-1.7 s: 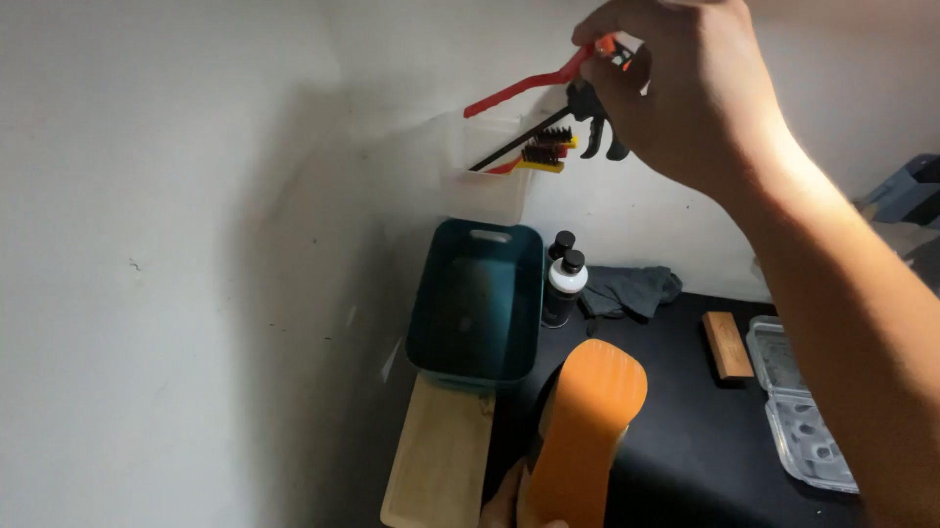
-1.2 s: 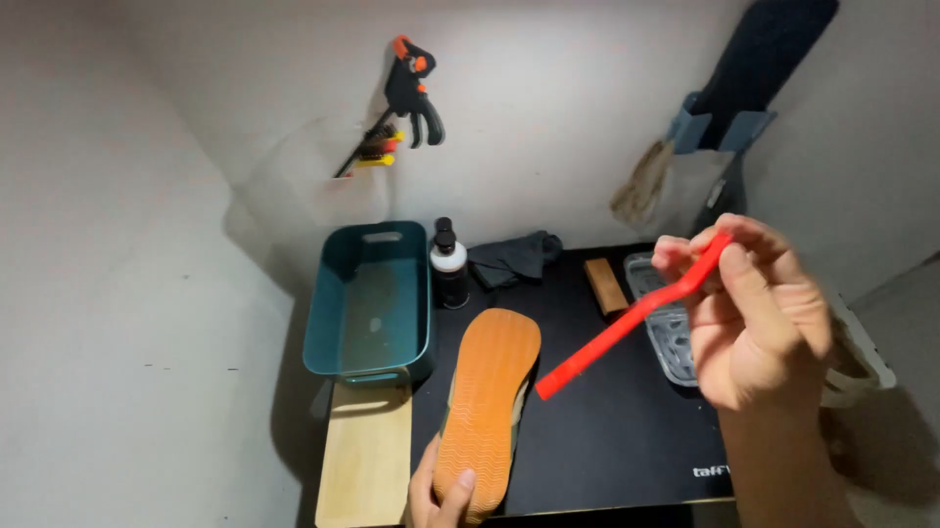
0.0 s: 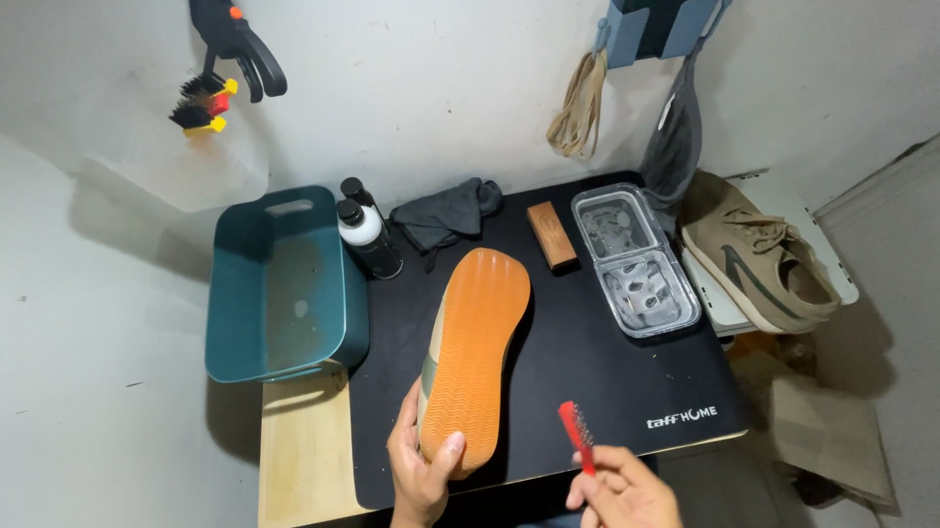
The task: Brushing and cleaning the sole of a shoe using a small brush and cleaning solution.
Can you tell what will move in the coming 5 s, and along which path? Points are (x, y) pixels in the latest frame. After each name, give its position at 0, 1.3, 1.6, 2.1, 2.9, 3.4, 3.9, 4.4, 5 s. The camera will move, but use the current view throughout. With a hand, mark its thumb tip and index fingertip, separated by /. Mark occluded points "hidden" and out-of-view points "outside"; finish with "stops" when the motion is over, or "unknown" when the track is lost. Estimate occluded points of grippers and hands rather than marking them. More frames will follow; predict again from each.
small red brush: hidden (661, 227) (666, 231) (678, 304) (685, 309) (687, 319) (516, 401) (522, 363) (484, 403)
sneaker with orange sole: (472, 362) (473, 353) (475, 354) (476, 350) (477, 361) (473, 369) (473, 371) (470, 372) (453, 380)
left hand: (458, 434)/(434, 370) (460, 425)/(435, 363) (462, 423)/(437, 363) (463, 423)/(438, 361) (429, 429)/(433, 368) (420, 437)/(432, 375) (411, 425)/(433, 374) (415, 407)/(439, 373) (394, 416)/(426, 385)

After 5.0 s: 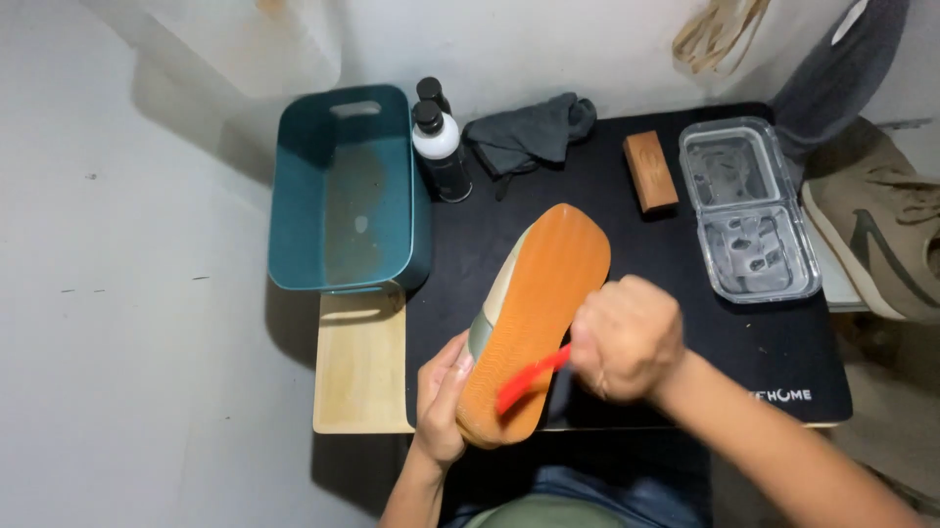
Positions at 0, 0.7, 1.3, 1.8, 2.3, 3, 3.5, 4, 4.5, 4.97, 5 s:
small red brush: (568, 353) (617, 250) (551, 385) (585, 316) (606, 274) (573, 317) (604, 259) (582, 341) (559, 369) (580, 321) (595, 293)
left hand: (466, 352)/(498, 323) (464, 349)/(494, 319) (467, 355)/(492, 322) (470, 356)/(496, 324) (475, 360)/(502, 323) stops
right hand: (584, 304)/(604, 322) (619, 257)/(632, 274) (544, 379)/(561, 386) (568, 334)/(589, 336) (582, 294)/(604, 296) (559, 340)/(585, 337) (578, 293)/(615, 296) (570, 328)/(609, 328) (554, 362)/(609, 346) (567, 349)/(609, 339) (574, 328)/(613, 323)

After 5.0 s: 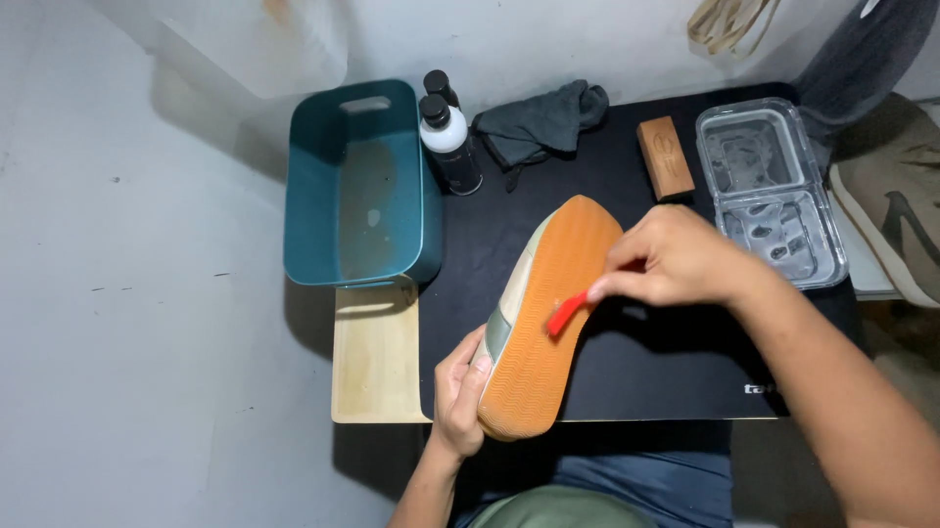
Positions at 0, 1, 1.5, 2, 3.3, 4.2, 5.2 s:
small red brush: (605, 287) (563, 380) (570, 325) (582, 280) (625, 286) (647, 271) (574, 334)
sneaker with orange sole: (545, 317) (553, 317) (545, 318) (542, 311) (547, 301) (539, 295) (542, 292)
left hand: (486, 360)/(513, 325) (490, 356)/(513, 321) (485, 360)/(509, 322) (482, 357)/(505, 320) (484, 354)/(501, 316) (489, 373)/(493, 296) (490, 363)/(500, 293)
right hand: (584, 323)/(624, 317) (565, 354)/(603, 347) (561, 348)/(595, 338) (558, 315)/(585, 311) (620, 293)/(637, 309) (593, 275)/(631, 307) (543, 333)/(580, 349)

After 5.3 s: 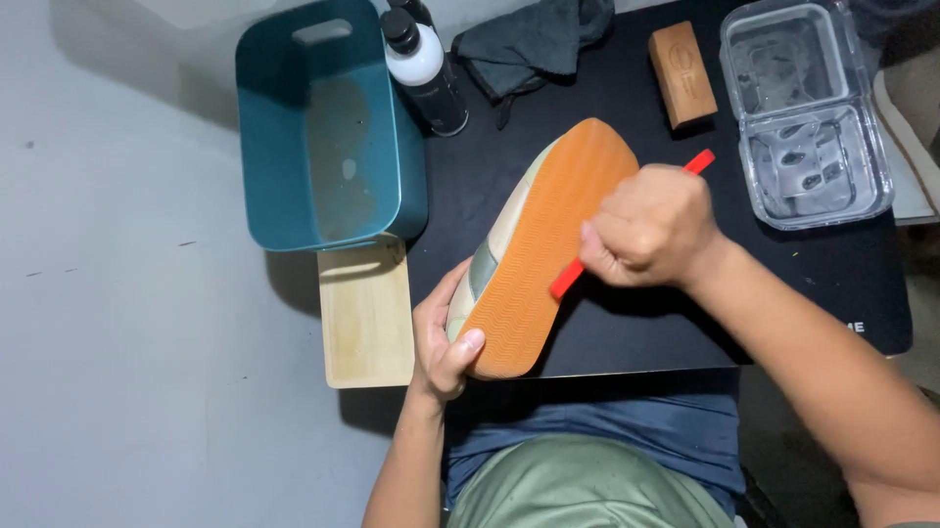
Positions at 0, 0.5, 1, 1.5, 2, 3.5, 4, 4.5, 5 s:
small red brush: (632, 223) (619, 257) (578, 293) (648, 193) (645, 217) (609, 222) (678, 113) (618, 172) (553, 273)
sneaker with orange sole: (539, 249) (542, 252) (546, 245) (542, 246) (549, 246) (552, 255) (558, 262) (549, 267) (557, 252)
left hand: (486, 336)/(495, 254) (485, 335)/(497, 253) (491, 337)/(502, 253) (491, 336)/(503, 254) (493, 330)/(502, 251) (494, 338)/(506, 264) (499, 347)/(516, 271) (497, 344)/(512, 265) (499, 342)/(510, 264)
right hand: (571, 257)/(613, 275) (568, 261)/(612, 280) (549, 280)/(590, 292) (593, 219)/(635, 241) (593, 230)/(630, 252) (558, 222)/(599, 243) (591, 144)/(626, 177) (573, 149)/(607, 190) (516, 255)/(560, 266)

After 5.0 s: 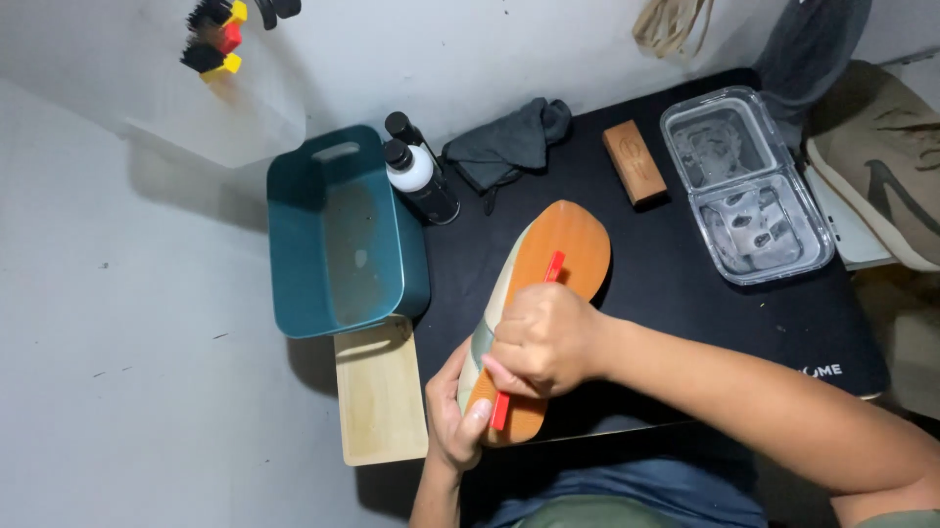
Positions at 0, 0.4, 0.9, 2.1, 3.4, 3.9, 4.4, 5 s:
small red brush: (527, 340) (542, 310) (599, 199) (609, 215) (576, 347) (626, 265) (661, 259) (661, 261)
right hand: (494, 328)/(534, 334) (507, 303)/(542, 314) (542, 225)/(576, 251) (557, 227)/(588, 257) (545, 319)/(580, 336) (576, 286)/(609, 307) (616, 242)/(644, 279) (626, 239)/(654, 278)

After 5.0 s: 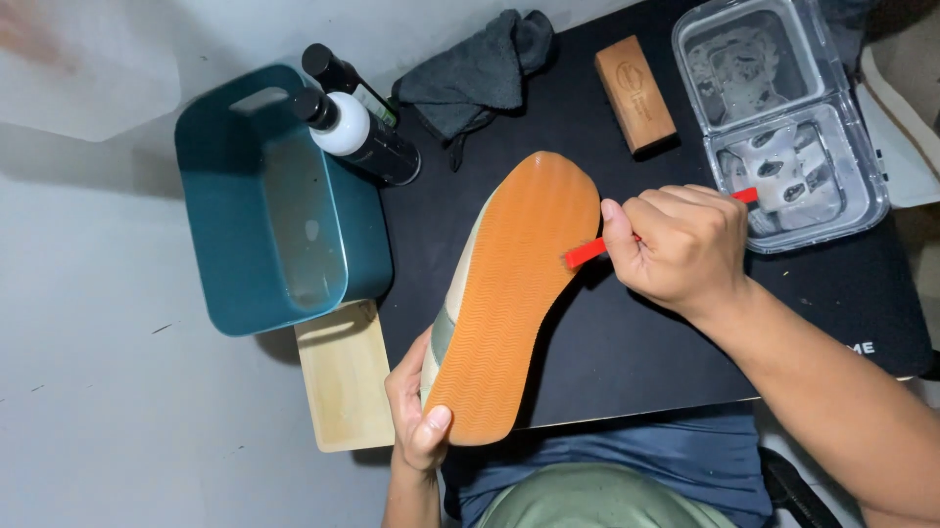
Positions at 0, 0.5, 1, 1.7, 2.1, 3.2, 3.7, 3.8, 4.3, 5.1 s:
small red brush: (661, 226) (679, 220) (667, 224) (666, 233) (667, 252) (642, 338) (636, 331) (631, 328) (621, 330) (612, 335)
sneaker with orange sole: (507, 298) (498, 313) (491, 333) (495, 353) (485, 342) stops
left hand: (445, 406)/(459, 319) (412, 413)/(454, 352) (390, 433)/(379, 383) (466, 507)/(441, 459) (487, 448)/(455, 439) (586, 422)/(581, 371) (585, 398)/(577, 377) (582, 395)/(575, 377) (580, 395)/(569, 366) (552, 396)/(542, 386)
right hand: (617, 198)/(651, 247) (624, 199)/(670, 243) (611, 203)/(666, 245) (602, 215)/(658, 251) (603, 263)/(649, 267) (608, 430)/(641, 353) (596, 414)/(644, 347) (589, 408)/(648, 343) (574, 407)/(629, 343) (559, 399)/(614, 349)

